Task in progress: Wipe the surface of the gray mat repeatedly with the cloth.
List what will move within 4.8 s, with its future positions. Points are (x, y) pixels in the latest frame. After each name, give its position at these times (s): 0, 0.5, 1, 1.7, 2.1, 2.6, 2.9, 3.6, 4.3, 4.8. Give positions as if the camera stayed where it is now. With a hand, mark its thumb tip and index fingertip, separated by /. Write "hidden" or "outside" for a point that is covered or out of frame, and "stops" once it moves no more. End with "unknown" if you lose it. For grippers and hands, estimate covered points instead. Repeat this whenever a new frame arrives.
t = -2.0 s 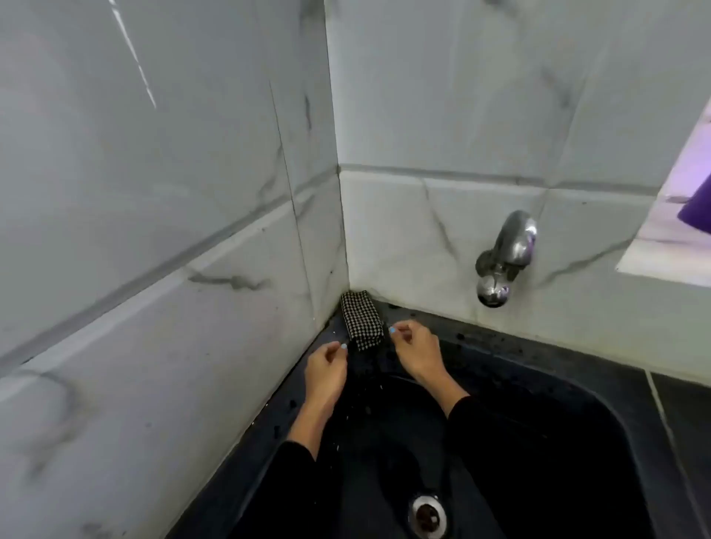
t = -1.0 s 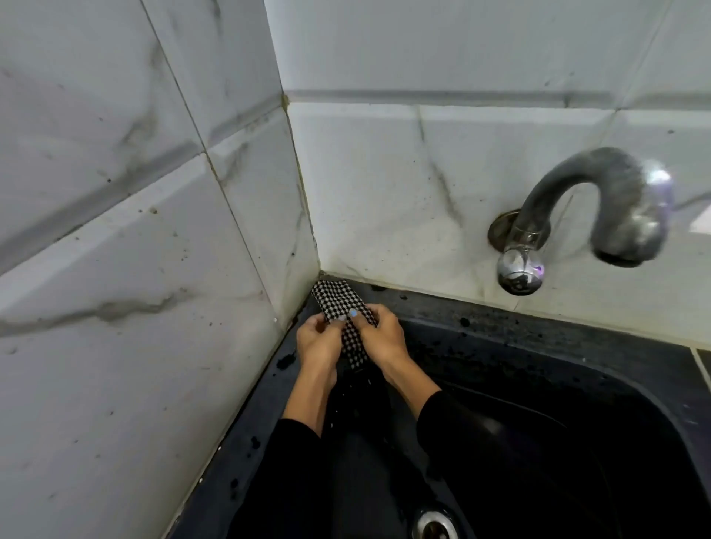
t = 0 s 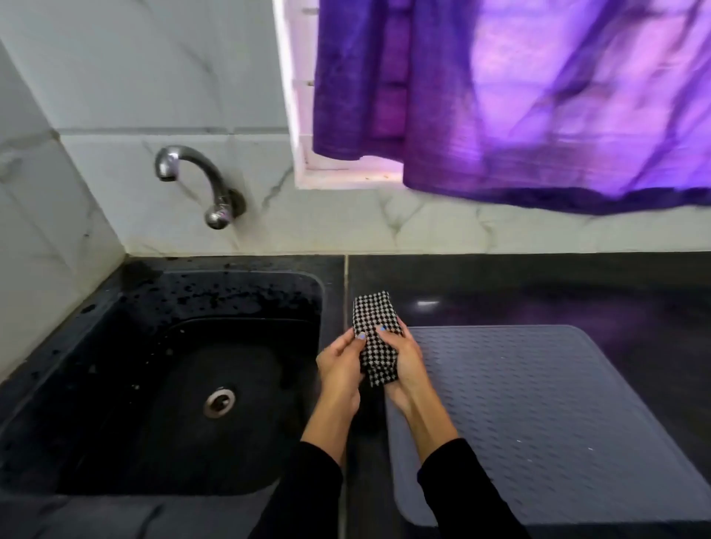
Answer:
black-and-white checkered cloth: (377, 337) (473, 352) (424, 371) (438, 340) (407, 366) (409, 372) (455, 344) (435, 362) (440, 355) (455, 353)
left hand: (367, 339)/(363, 326) (392, 375)/(374, 349) (392, 374)/(375, 348) (392, 376)/(376, 349) (386, 383)/(374, 348) (384, 376)/(377, 350) (389, 376)/(377, 349) (394, 375)/(376, 349) (392, 376)/(377, 349) (389, 371)/(377, 348)
right hand: (375, 333)/(376, 314) (462, 367)/(473, 332) (420, 406)/(419, 382) (444, 351)/(439, 342) (396, 390)/(403, 363) (405, 399)/(404, 366) (464, 356)/(455, 340) (447, 364)/(438, 357) (432, 374)/(430, 349) (453, 367)/(451, 351)

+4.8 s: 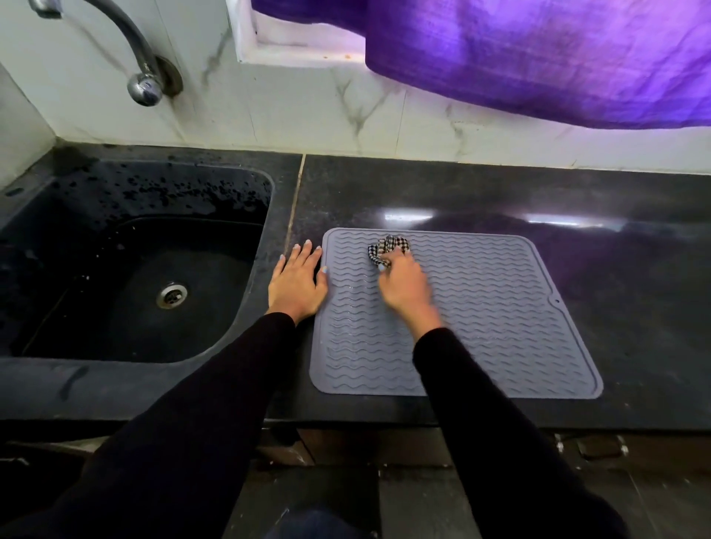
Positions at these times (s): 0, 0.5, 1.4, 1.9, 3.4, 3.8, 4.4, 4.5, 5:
black-and-white checkered cloth: (388, 250) (391, 249) (416, 239) (437, 241) (499, 258) (501, 257) (517, 270) (517, 270) (533, 268)
left hand: (323, 266)/(316, 246) (326, 256)/(319, 237) (325, 256)/(326, 235) (325, 255)/(316, 234) (326, 255)/(317, 235) (325, 256)/(316, 235) (327, 256)/(316, 236) (327, 257)/(316, 236) (325, 284)/(314, 263)
right hand: (386, 264)/(388, 251) (393, 259)/(391, 247) (425, 240)/(423, 232) (414, 255)/(437, 234) (482, 272)/(495, 259) (495, 264)/(497, 252) (493, 284)/(517, 263) (496, 283)/(514, 261) (542, 274)/(534, 265)

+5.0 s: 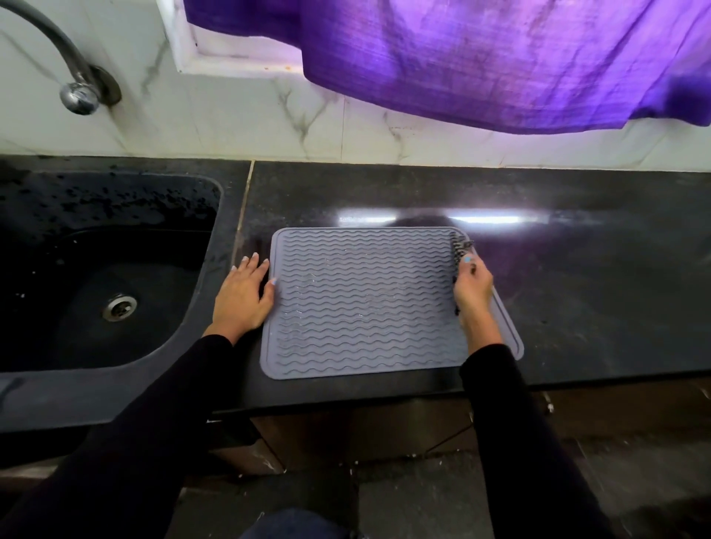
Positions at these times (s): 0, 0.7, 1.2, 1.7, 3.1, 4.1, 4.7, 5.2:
black-and-white checkered cloth: (460, 252) (447, 274) (416, 282) (481, 242) (446, 254) (447, 256) (398, 279) (357, 291)
left hand: (273, 279)/(263, 261) (273, 279)/(264, 259) (273, 279)/(263, 257) (295, 267)/(280, 249) (420, 279)/(416, 268) (305, 256)/(299, 274) (267, 284)/(261, 265) (271, 289)/(265, 267)
right hand: (467, 256)/(462, 250) (459, 262)/(448, 266) (419, 302)/(419, 276) (487, 256)/(485, 246) (448, 270)/(450, 254) (450, 272)/(449, 253) (394, 296)/(394, 272) (350, 306)/(359, 282)

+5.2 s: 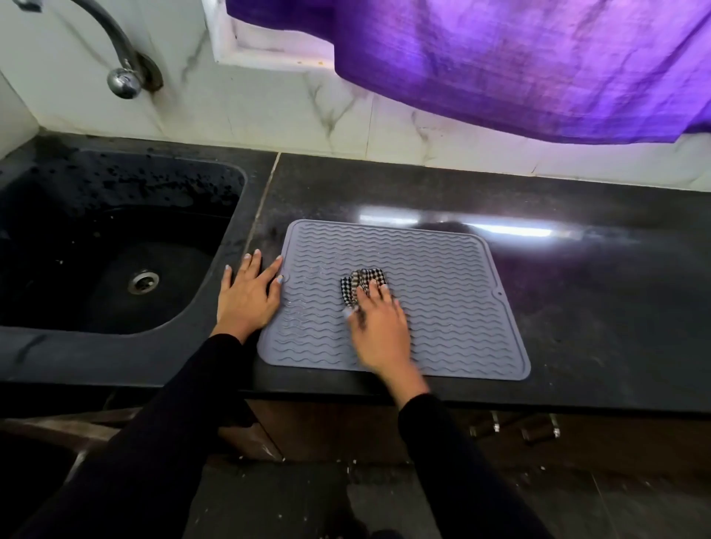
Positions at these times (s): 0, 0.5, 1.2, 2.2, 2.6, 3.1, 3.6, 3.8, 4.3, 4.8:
black-and-white checkered cloth: (362, 288) (379, 288) (362, 279) (359, 267) (306, 283) (324, 262) (301, 285) (309, 278) (291, 308) (304, 296)
left hand: (279, 277)/(276, 256) (279, 277)/(277, 255) (278, 275)/(277, 255) (273, 273)/(273, 254) (274, 274)/(273, 255) (271, 272)/(273, 253) (272, 274)/(273, 254) (272, 272)/(273, 254) (267, 274)/(273, 254) (265, 314)/(267, 286)
right hand: (352, 302)/(365, 279) (387, 278)/(379, 278) (369, 282)/(369, 273) (360, 261)/(360, 254) (288, 314)/(300, 298) (323, 268)/(325, 255) (285, 314)/(291, 287) (321, 281)/(310, 269) (279, 344)/(284, 327) (306, 299)/(301, 292)

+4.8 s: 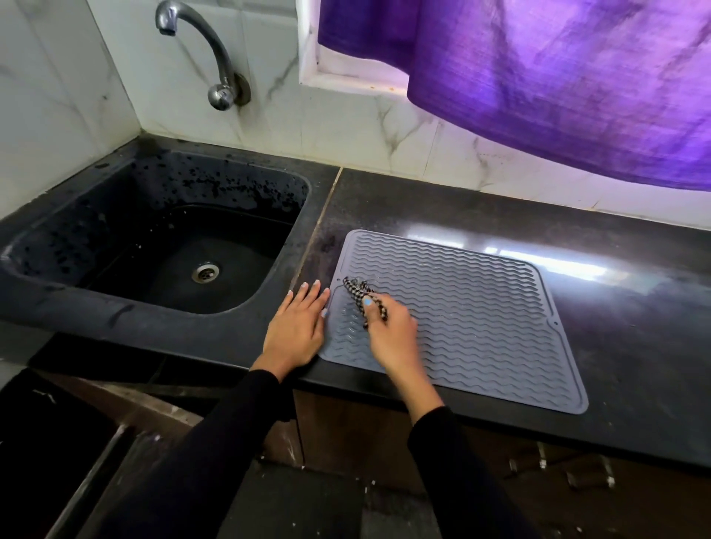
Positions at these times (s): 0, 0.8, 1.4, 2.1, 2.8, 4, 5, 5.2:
black-and-white checkered cloth: (364, 298) (369, 313) (359, 317) (357, 302) (345, 298) (364, 273) (378, 266) (379, 263)
left hand: (326, 311)/(326, 287) (311, 314)/(323, 283) (307, 314)/(317, 284) (307, 310)/(316, 282) (302, 310)/(317, 283) (330, 276)/(339, 252) (342, 263)/(335, 244) (343, 263)/(335, 245)
right hand: (367, 301)/(361, 294) (379, 294)/(367, 304) (370, 295)/(359, 301) (368, 293)/(363, 290) (342, 312)/(337, 298) (360, 284)/(358, 266) (375, 282)/(376, 258) (384, 274)/(379, 262)

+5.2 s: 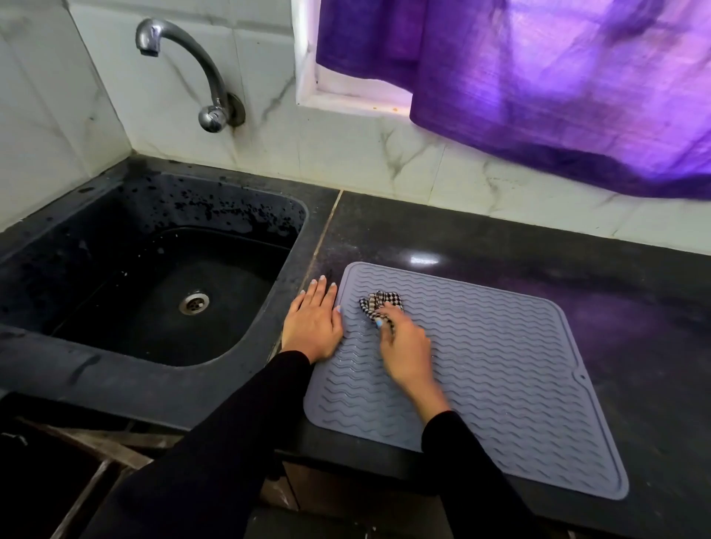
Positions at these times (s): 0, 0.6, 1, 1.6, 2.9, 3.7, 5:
black-and-white checkered cloth: (380, 306) (371, 308) (411, 289) (417, 322) (406, 366) (423, 366) (512, 381)
left hand: (340, 306)/(331, 281) (337, 307)/(331, 279) (339, 304)/(331, 279) (339, 304)/(332, 280) (342, 305)/(332, 280) (342, 321)/(328, 296) (339, 323)/(329, 298)
right hand: (385, 319)/(381, 303) (387, 330)/(368, 320) (423, 303)/(413, 282) (439, 348)/(416, 316) (415, 409)/(402, 371) (436, 393)/(413, 357) (525, 371)/(512, 358)

